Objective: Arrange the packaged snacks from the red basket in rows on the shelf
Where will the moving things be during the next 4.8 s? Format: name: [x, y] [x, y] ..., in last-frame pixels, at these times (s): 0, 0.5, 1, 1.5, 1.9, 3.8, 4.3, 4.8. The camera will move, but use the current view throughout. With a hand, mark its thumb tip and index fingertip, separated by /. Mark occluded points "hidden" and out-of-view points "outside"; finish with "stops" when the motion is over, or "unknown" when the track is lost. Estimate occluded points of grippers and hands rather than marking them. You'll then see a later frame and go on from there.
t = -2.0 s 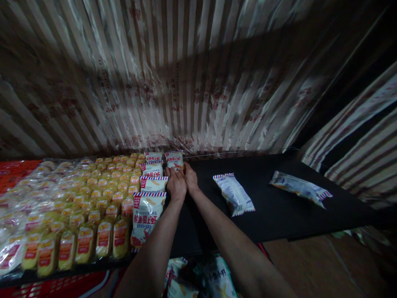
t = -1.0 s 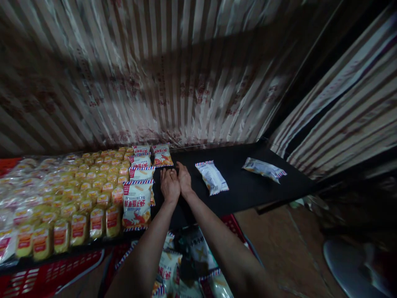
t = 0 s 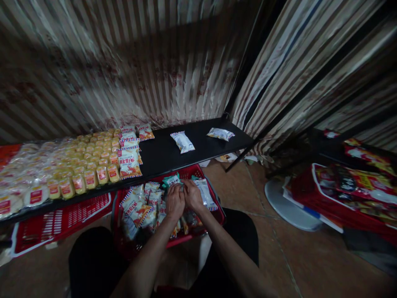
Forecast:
white shrimp snack bag with striped edges: [205, 194] [199, 189] [184, 196] [183, 193] [186, 191] [172, 195] [175, 196] [177, 196]
left hand: [179, 191]/[182, 186] [183, 215]/[182, 202] [167, 214]/[162, 201] [168, 211]/[163, 198] [167, 210]/[162, 198] [161, 190]/[162, 193] [165, 196]/[163, 196] [165, 197]/[164, 197]
right hand: [185, 187]/[179, 182] [198, 203]/[201, 193] [183, 208]/[182, 197] [186, 204]/[190, 195] [190, 199]/[194, 190] [180, 202]/[181, 203] [187, 200]/[189, 202] [190, 198]/[189, 197]

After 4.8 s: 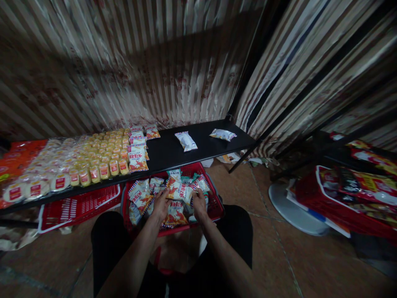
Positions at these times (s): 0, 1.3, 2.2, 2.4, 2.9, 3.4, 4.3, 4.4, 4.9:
white shrimp snack bag with striped edges: [180, 191] [184, 194] [180, 192] [180, 193] [178, 193] [178, 194] [172, 185] stops
left hand: [169, 189]/[168, 189] [180, 201]/[176, 195] [181, 197]/[180, 197] [180, 198]/[179, 197] [177, 195]/[176, 194] [177, 196]/[177, 195] [173, 188]/[173, 190] stops
right hand: [191, 191]/[190, 191] [187, 175]/[184, 176] [177, 176]/[177, 179] [176, 176]/[176, 179] [181, 176]/[180, 177] [181, 174]/[182, 178] [181, 194]/[180, 193] [181, 195]/[181, 192] [183, 195]/[182, 190]

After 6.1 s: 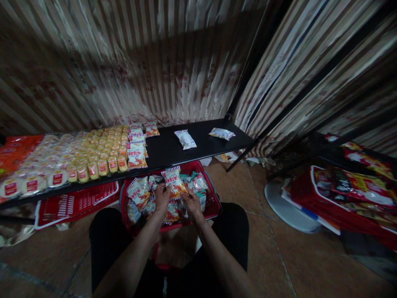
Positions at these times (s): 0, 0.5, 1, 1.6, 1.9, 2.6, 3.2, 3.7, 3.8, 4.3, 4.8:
white shrimp snack bag with striped edges: [175, 183] [174, 179] [171, 183] [172, 184] [172, 184] [172, 191] [173, 186] [176, 183] [177, 182] [179, 177] [181, 171]
right hand: [181, 192]/[181, 186] [181, 193]/[179, 185] [177, 201]/[170, 192] [173, 205]/[166, 198] [175, 209]/[166, 202] [180, 194]/[176, 183] [179, 187]/[180, 180] [183, 181]/[183, 178] [183, 180]/[182, 178] [176, 185]/[182, 176] [184, 177]/[184, 173]

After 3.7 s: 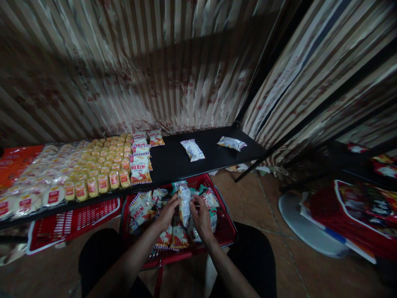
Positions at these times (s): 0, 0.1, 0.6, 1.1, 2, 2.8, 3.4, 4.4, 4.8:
white shrimp snack bag with striped edges: [184, 204] [185, 202] [187, 197] [189, 190] [177, 174] [169, 157] [164, 149] [159, 142] [158, 142]
left hand: [181, 198]/[183, 192] [182, 198]/[183, 189] [184, 194]/[181, 187] [186, 199]/[184, 185] [174, 182]/[174, 172] [169, 170]/[164, 159] [164, 163]/[160, 154] [161, 156]/[159, 148] [162, 157]/[158, 148]
right hand: [192, 202]/[191, 197] [192, 201]/[190, 197] [184, 207]/[191, 195] [193, 197]/[192, 192] [181, 181]/[178, 178] [173, 164]/[172, 159] [169, 156]/[167, 152] [164, 149]/[162, 146] [163, 146]/[166, 141]

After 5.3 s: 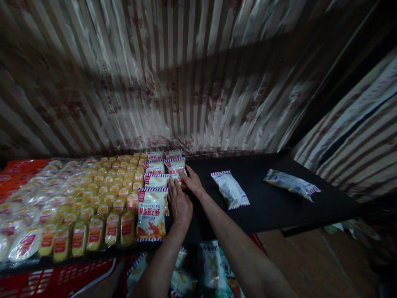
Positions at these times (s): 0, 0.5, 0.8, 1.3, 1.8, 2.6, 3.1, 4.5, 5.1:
left hand: [182, 195]/[176, 179] [182, 195]/[177, 178] [187, 196]/[184, 181] [184, 202]/[183, 186] [187, 198]/[184, 183] [182, 194]/[179, 178] [182, 194]/[179, 178] [201, 236]/[199, 215] outside
right hand: [180, 170]/[182, 165] [181, 173]/[188, 166] [187, 181]/[189, 175] [187, 185]/[186, 179] [186, 184]/[186, 178] [185, 173]/[187, 169] [182, 164]/[181, 162] [199, 219]/[192, 213] outside

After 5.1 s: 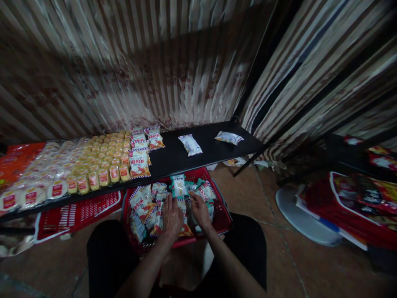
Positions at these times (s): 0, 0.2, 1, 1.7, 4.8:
white shrimp snack bag with striped edges: [183, 218] [183, 218] [186, 210] [179, 200] [180, 200]
left hand: [177, 209]/[176, 198] [176, 218]/[175, 203] [182, 216]/[178, 204] [174, 199]/[172, 200] [173, 188]/[174, 193]
right hand: [192, 199]/[189, 194] [194, 207]/[194, 199] [189, 208]/[198, 195] [186, 211]/[187, 204] [186, 218]/[176, 211]

